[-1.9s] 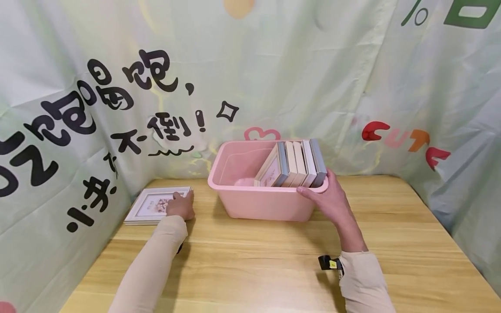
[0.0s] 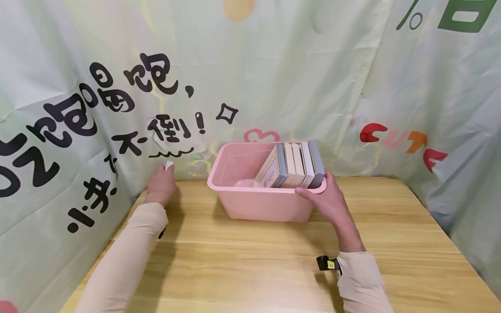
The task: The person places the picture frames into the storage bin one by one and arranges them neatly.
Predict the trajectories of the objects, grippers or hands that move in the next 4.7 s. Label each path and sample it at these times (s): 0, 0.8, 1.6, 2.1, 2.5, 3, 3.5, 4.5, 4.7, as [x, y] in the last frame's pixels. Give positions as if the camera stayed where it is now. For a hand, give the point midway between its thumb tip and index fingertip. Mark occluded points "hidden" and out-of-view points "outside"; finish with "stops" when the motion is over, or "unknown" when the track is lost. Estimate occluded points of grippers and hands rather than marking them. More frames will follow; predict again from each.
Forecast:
white picture frame: [159, 193] [151, 195] [155, 189] [158, 179] [165, 165] [174, 151] [186, 138] [222, 145] [229, 151]
left hand: [175, 178] [158, 169] [156, 159] [158, 150] [162, 135] [169, 119] [177, 103] [223, 114] [232, 121]

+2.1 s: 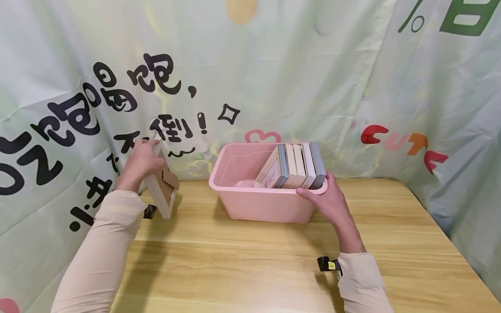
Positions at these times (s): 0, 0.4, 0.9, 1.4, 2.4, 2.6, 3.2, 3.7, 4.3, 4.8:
white picture frame: [160, 178] [167, 164] [176, 151] [188, 138] [224, 146] [231, 151] [239, 166] [246, 173] [253, 174] [260, 175]
left hand: [160, 150] [165, 135] [172, 119] [180, 104] [226, 115] [234, 122] [250, 136] [256, 147] [266, 149] [274, 148]

